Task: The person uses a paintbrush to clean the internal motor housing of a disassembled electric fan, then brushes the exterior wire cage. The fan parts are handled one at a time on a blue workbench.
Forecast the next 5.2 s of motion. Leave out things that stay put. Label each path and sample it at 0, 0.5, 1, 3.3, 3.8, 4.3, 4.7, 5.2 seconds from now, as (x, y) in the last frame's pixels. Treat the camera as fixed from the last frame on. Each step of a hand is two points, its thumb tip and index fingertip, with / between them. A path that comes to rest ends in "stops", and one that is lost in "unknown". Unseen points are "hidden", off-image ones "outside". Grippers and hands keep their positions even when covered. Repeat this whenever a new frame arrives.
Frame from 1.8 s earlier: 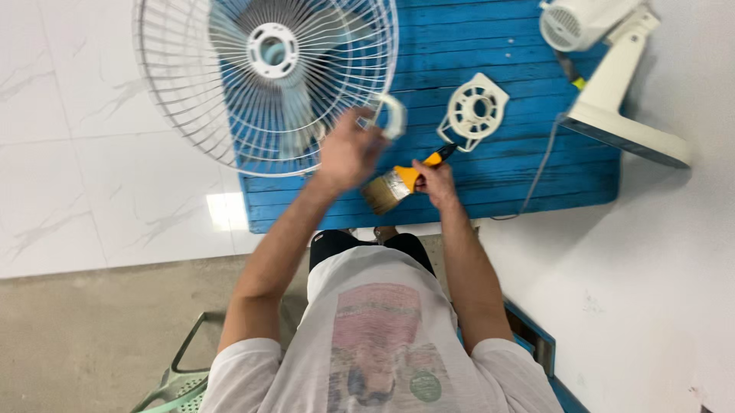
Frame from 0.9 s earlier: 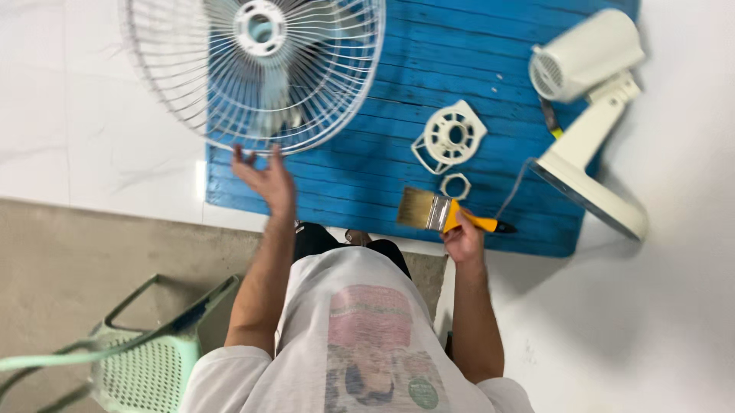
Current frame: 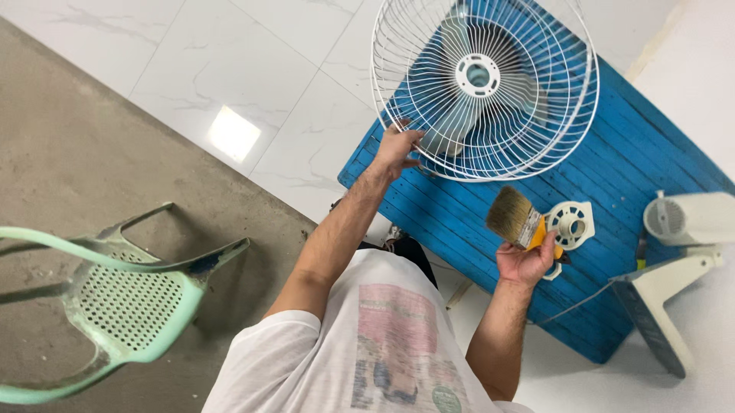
yellow-handled paintbrush: (529, 228) (562, 158) (282, 279) outside outside (151, 333) (205, 327) (154, 302)
white wire fan grille with open hub: (479, 76) (393, 102) (198, 238) (168, 351) (169, 357) (161, 395) (141, 400) (137, 397)
left hand: (420, 137)/(407, 122) (355, 230)/(333, 193) (290, 314)/(241, 320) (278, 367)/(254, 387) (274, 372)/(253, 391) (272, 393)/outside (258, 393)/outside (254, 391)/outside
right hand: (557, 234)/(541, 214) (584, 172)/(565, 150) (293, 278)/(274, 265) outside outside (152, 327)/(145, 335) (214, 327)/(198, 328) (162, 305)/(150, 302)

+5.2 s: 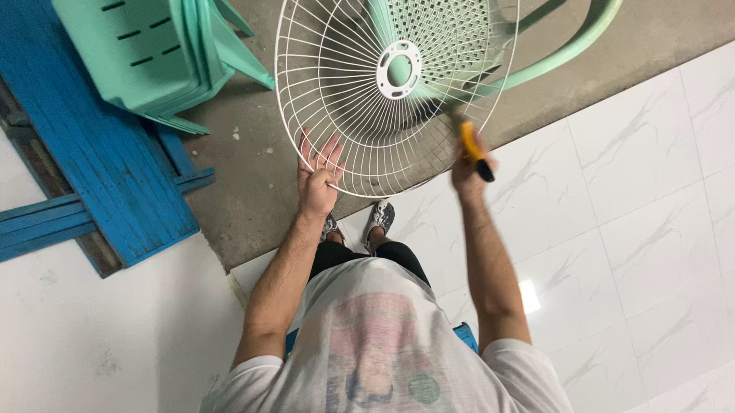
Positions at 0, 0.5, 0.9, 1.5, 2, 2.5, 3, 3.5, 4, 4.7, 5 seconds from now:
yellow-handled paintbrush: (466, 135) (465, 135) (431, 141) (444, 121) (472, 91) (406, 27) (343, 91) (380, 98) (419, 111) (375, 101) (325, 111)
white wire fan grille with open hub: (399, 70) (418, 41) (389, 37) (405, 63) (404, 73) (399, 97) (397, 80) (394, 75) (387, 44) (404, 72) (408, 84)
left hand: (331, 177)/(308, 129) (336, 139)/(321, 90) (289, 104)/(289, 54) (298, 107)/(307, 61) (292, 113)/(304, 66) (284, 126)/(300, 80) (280, 124)/(292, 76) (283, 122)/(292, 73) (282, 108)/(285, 56) (293, 117)/(305, 70) (306, 122)/(318, 86)
right hand: (460, 140)/(468, 131) (458, 136)/(473, 125) (415, 135)/(427, 125) (423, 114)/(433, 108) (458, 91)/(474, 80) (409, 36)/(412, 27) (349, 96)/(345, 84) (374, 106)/(374, 103) (401, 118)/(407, 118) (368, 100)/(375, 91) (337, 116)/(343, 105)

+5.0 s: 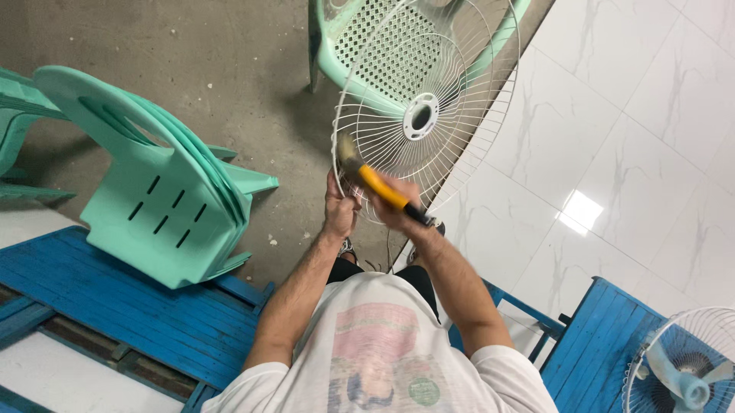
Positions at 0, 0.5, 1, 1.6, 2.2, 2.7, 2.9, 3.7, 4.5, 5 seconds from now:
yellow-handled paintbrush: (377, 184) (394, 205) (426, 184) (463, 107) (442, 111) (422, 114) (393, 152) (470, 95) (546, 85) (432, 167)
white wire fan grille with open hub: (421, 115) (402, 97) (414, 104) (442, 134) (453, 127) (453, 122) (440, 122) (398, 104) (409, 124) (375, 109)
left hand: (356, 200)/(346, 165) (339, 196)/(317, 152) (346, 198)/(326, 154) (358, 206)/(351, 158) (362, 210)/(356, 164) (360, 212)/(350, 166) (357, 212)/(349, 168) (330, 203)/(312, 157) (334, 220)/(318, 172) (354, 195)/(332, 158)
right hand: (389, 180)/(389, 169) (405, 205)/(403, 198) (420, 189)/(418, 183) (451, 111)/(451, 108) (420, 126)/(421, 109) (416, 127)/(411, 121) (393, 153)/(388, 141) (464, 101)/(467, 86) (520, 91)/(523, 85) (444, 146)/(422, 132)

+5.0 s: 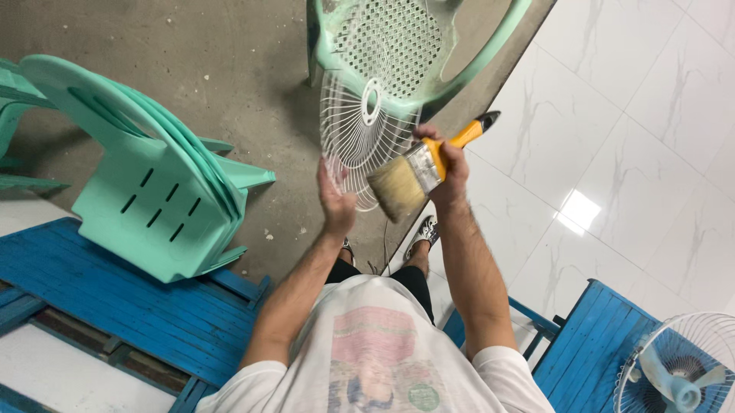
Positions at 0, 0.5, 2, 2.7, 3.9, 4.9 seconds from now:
yellow-handled paintbrush: (430, 164) (438, 114) (553, 182) (455, 148) (481, 166) (499, 189)
white wire fan grille with open hub: (372, 103) (418, 79) (466, 124) (423, 92) (394, 125) (429, 135)
left hand: (349, 191)/(328, 153) (407, 195)/(402, 164) (338, 137)/(341, 155) (368, 151)/(355, 171) (320, 170)/(307, 166) (337, 171)/(327, 164)
right hand: (442, 143)/(420, 129) (463, 91)/(454, 96) (577, 187)/(565, 172) (472, 164)/(469, 143) (472, 165)/(483, 158) (492, 186)/(501, 176)

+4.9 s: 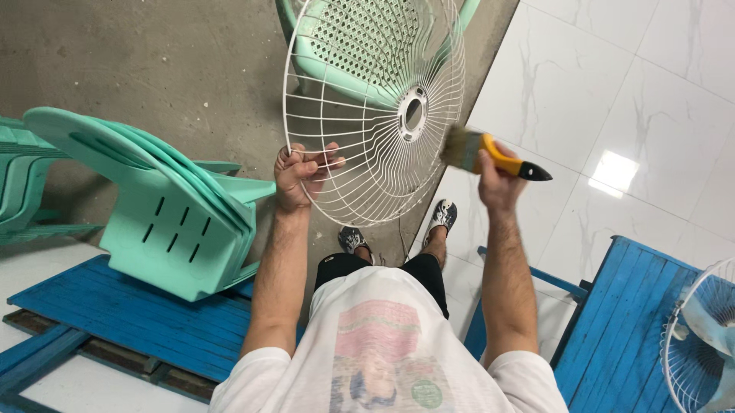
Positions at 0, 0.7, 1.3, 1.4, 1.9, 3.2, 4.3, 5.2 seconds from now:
yellow-handled paintbrush: (488, 156) (425, 157) (401, 151) (400, 151) (422, 144) (459, 123) (506, 76) (482, 68)
white wire fan grille with open hub: (396, 112) (369, 89) (358, 79) (360, 84) (368, 95) (378, 127) (395, 120) (379, 143)
left hand: (313, 166)/(300, 160) (315, 124)/(298, 131) (312, 120)/(296, 130) (308, 123)/(294, 132) (320, 138)/(301, 145) (313, 164)/(298, 165) (310, 164)/(299, 160) (322, 181)/(300, 177)
right hand: (480, 154)/(488, 143) (435, 162)/(436, 152) (415, 159)/(417, 145) (415, 159)/(417, 148) (424, 149)/(426, 139) (467, 126)/(474, 112) (486, 98)/(496, 80) (483, 73)/(489, 51)

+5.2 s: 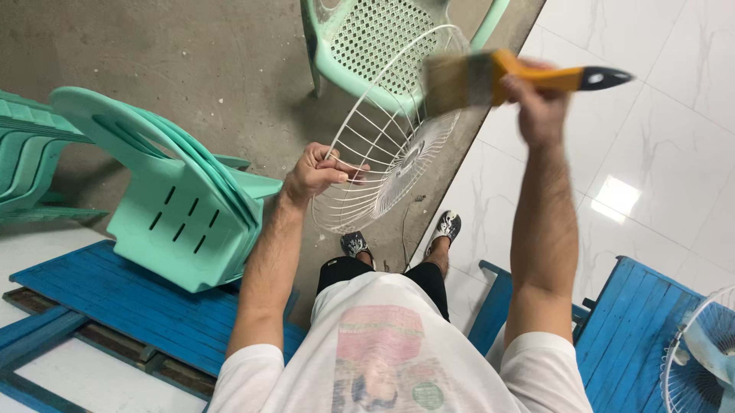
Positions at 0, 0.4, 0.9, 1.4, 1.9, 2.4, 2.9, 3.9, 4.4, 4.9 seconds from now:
yellow-handled paintbrush: (505, 79) (454, 130) (488, 89) (525, 64) (446, 162) (482, 134) (538, 94) (473, 159) (448, 190) (482, 189)
white wire fan grille with open hub: (397, 146) (400, 134) (401, 143) (398, 132) (403, 109) (413, 96) (398, 104) (378, 79) (362, 83) (395, 98)
left hand: (339, 178)/(318, 172) (353, 182)/(333, 175) (351, 177)/(332, 172) (340, 177)/(319, 172) (301, 154)/(282, 152) (303, 150)/(285, 148) (294, 159)/(283, 155) (300, 138)/(286, 132) (311, 118)/(300, 123) (269, 149)/(264, 152)
right hand: (506, 84)/(513, 63) (465, 129)/(464, 109) (479, 103)/(488, 89) (514, 69)/(528, 55) (452, 168)/(454, 157) (488, 142)/(492, 130) (523, 102)/(537, 91) (469, 153)/(478, 145) (448, 182)/(453, 178) (500, 171)/(487, 174)

